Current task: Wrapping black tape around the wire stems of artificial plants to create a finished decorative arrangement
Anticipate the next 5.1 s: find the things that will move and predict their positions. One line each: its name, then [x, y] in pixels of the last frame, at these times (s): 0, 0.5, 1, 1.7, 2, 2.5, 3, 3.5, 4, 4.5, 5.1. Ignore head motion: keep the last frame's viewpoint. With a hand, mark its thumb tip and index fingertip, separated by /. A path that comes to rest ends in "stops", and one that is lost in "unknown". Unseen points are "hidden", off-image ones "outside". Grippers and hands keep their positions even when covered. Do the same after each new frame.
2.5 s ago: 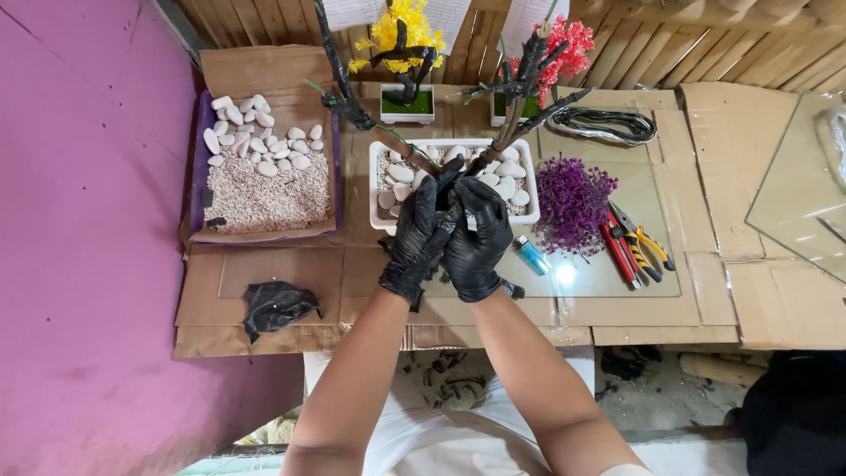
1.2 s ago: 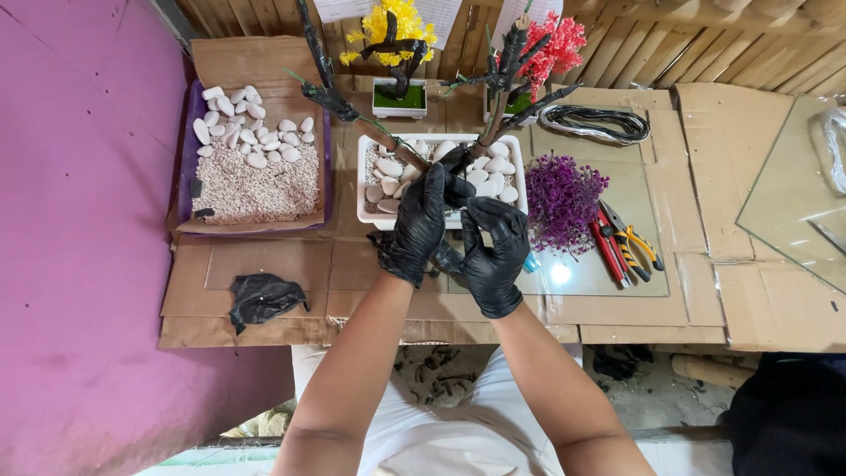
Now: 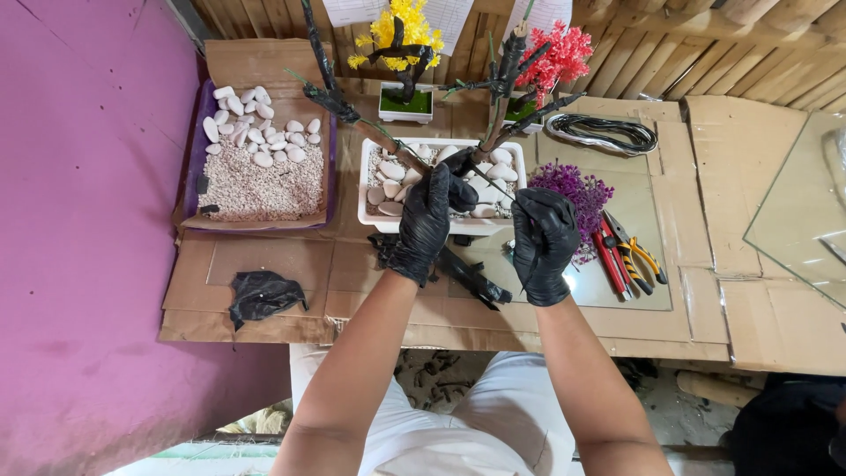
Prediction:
thin black tape strip: [493, 184] [498, 172] [496, 149] [474, 137] [464, 140] [434, 157] [426, 161] [425, 155] [468, 162] [423, 155] [448, 181]
left hand: [462, 187]/[461, 167] [457, 183]/[463, 169] [453, 179]/[467, 170] [455, 169]/[465, 156] [457, 171]/[469, 154] [463, 159]/[469, 152] [462, 161]/[466, 149] [462, 155]/[468, 149] [455, 159]/[464, 166] [447, 169]/[452, 159] [427, 179]/[432, 178]
right hand: [514, 202]/[522, 198] [524, 180]/[533, 174] [517, 138]/[526, 134] [492, 114]/[493, 102] [482, 108]/[482, 98] [512, 161]/[512, 153] [527, 182]/[527, 174] [479, 114]/[478, 107] [487, 172]/[488, 151] [489, 201]/[497, 177] [465, 209]/[460, 185]

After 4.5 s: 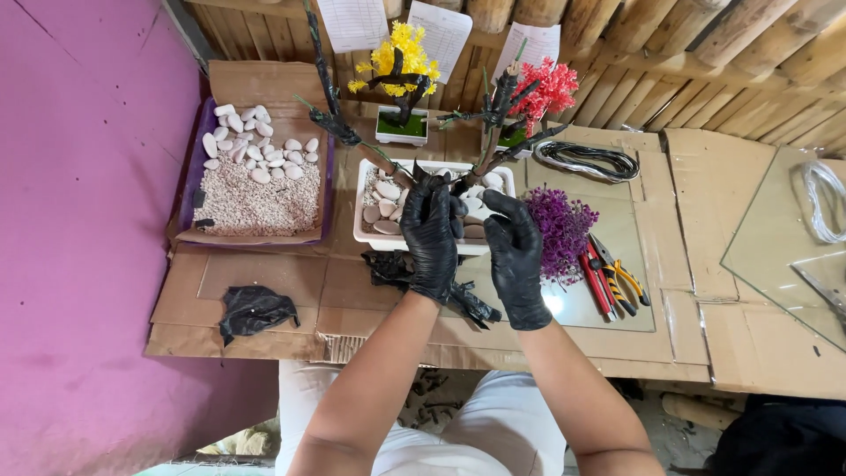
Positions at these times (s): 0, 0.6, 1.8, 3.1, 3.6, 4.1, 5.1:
thin black tape strip: [420, 173] [444, 198] [434, 235] [471, 212] [482, 208] [488, 200] [489, 172]
left hand: [443, 186]/[448, 177] [423, 196]/[428, 195] [427, 250]/[422, 237] [447, 179]/[463, 218] [460, 192]/[468, 175] stops
right hand: [482, 218]/[489, 196] [459, 225]/[455, 201] [437, 214]/[444, 212] [478, 239]/[480, 233] [498, 234]/[498, 230] [511, 218]/[511, 212] [508, 163]/[506, 157]

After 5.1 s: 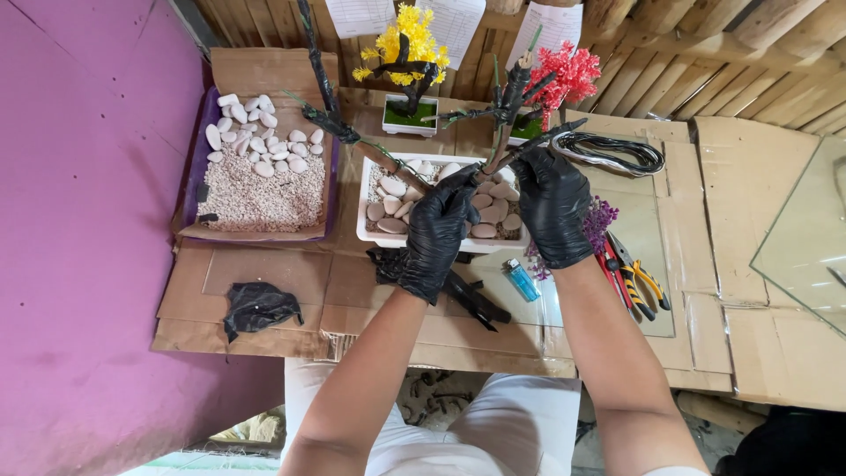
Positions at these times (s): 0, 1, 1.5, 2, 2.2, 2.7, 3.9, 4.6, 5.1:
thin black tape strip: [500, 168] [475, 159] [459, 158] [437, 162] [423, 153] [461, 174] [468, 185] [475, 187] [488, 184]
left hand: [468, 189]/[475, 173] [457, 180]/[471, 170] [467, 174]/[474, 169] [470, 175]/[473, 164] [467, 173]/[470, 162] [460, 178]/[466, 165] [468, 221]/[453, 206] [454, 197]/[455, 175] [478, 173]/[478, 166]
right hand: [520, 159]/[518, 152] [482, 129]/[488, 117] [500, 165]/[503, 154] [485, 123]/[485, 111] [491, 128]/[489, 117] [522, 219]/[518, 209] [457, 187]/[472, 192] [477, 194]/[484, 190] [492, 186]/[496, 181]

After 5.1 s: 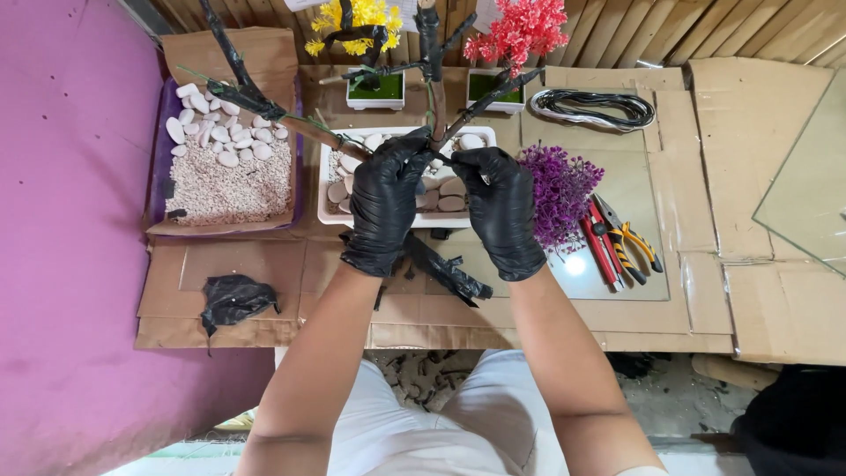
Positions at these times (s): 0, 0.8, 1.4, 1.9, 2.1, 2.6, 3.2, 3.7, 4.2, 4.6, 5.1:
thin black tape strip: [442, 157] [450, 148] [448, 131] [433, 139] [432, 134] [426, 126] [450, 141] [441, 132] [431, 147] [421, 162] [415, 173]
left hand: [428, 146]/[428, 138] [432, 146]/[423, 134] [430, 152]/[425, 138] [436, 144]/[434, 147] [430, 147]/[428, 157] [413, 130]/[410, 107] [461, 105]/[452, 68] [443, 105]/[428, 72] [426, 164]/[413, 144] [412, 193]/[404, 186] [409, 204]/[406, 169]
right hand: [447, 160]/[449, 153] [462, 134]/[461, 129] [458, 129]/[442, 123] [437, 118]/[428, 108] [435, 112]/[422, 110] [415, 116]/[413, 111] [411, 95]/[401, 88] [446, 112]/[440, 95] [441, 204]/[440, 190] [412, 159]/[413, 170] [419, 174]/[421, 170]

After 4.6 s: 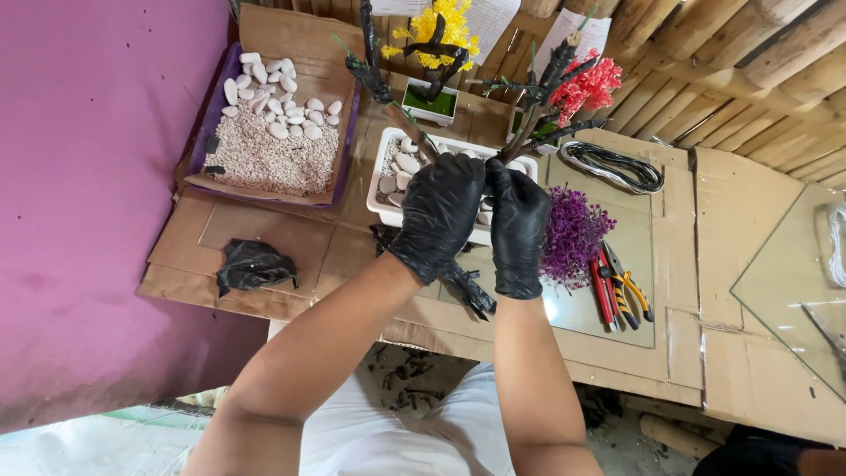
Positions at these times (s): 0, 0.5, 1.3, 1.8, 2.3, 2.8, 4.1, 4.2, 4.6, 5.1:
blue lighter: [517, 269] [517, 269] [517, 269] [520, 268] [543, 270] [525, 200] [513, 188] [527, 193] [542, 219] [529, 202]
thin black tape strip: [489, 164] [483, 173] [511, 178] [508, 172] [502, 165] [509, 169] [503, 163] [504, 163] [507, 159] [488, 168]
left hand: [467, 192]/[464, 183] [470, 199]/[479, 165] [504, 164]/[505, 150] [508, 161]/[502, 151] [509, 158]/[502, 146] [505, 158]/[501, 142] [507, 160]/[501, 143] [508, 159]/[501, 145] [510, 163]/[506, 146] [489, 182]/[494, 153]
right hand: [490, 157]/[485, 168] [485, 174]/[488, 171] [536, 189]/[535, 185] [521, 271]/[532, 258] [537, 263]/[555, 252] [522, 191]/[520, 193] [490, 183]/[501, 184] [496, 184]/[518, 180] [518, 217]/[541, 201] [506, 186]/[522, 186]

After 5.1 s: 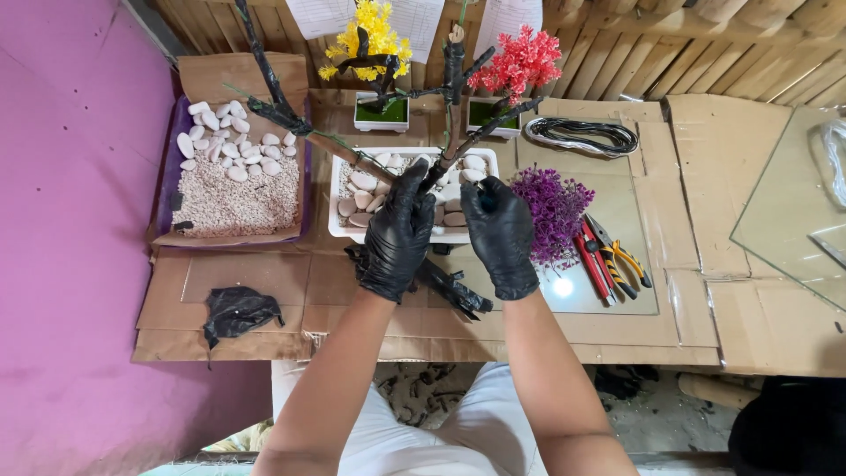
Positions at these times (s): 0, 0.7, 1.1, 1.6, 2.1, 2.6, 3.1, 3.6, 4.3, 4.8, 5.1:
blue lighter: [484, 197] [471, 189] [457, 202] [469, 204] [505, 295] [468, 260] [461, 256] stops
long black plastic piece: [453, 290] [453, 290] [453, 290] [453, 290] [453, 290] [453, 290] [453, 290] [427, 273] [472, 268] [454, 274] [468, 288]
left hand: [425, 191]/[421, 161] [433, 188]/[421, 155] [425, 192]/[421, 159] [411, 193]/[420, 181] [334, 266]/[340, 261] [331, 264]/[335, 259] [329, 265]/[333, 260] [319, 268]/[330, 260] [363, 273]/[365, 264] [345, 258]/[344, 252] [369, 261]/[371, 254]
right hand: [453, 187]/[473, 182] [443, 194]/[453, 166] [436, 212]/[452, 164] [461, 210]/[474, 172] [498, 293]/[504, 274] [470, 261]/[468, 243] [472, 263]/[470, 243] [429, 285]/[425, 273] [479, 265]/[470, 256] [452, 283]/[448, 255] [377, 278]/[378, 265]

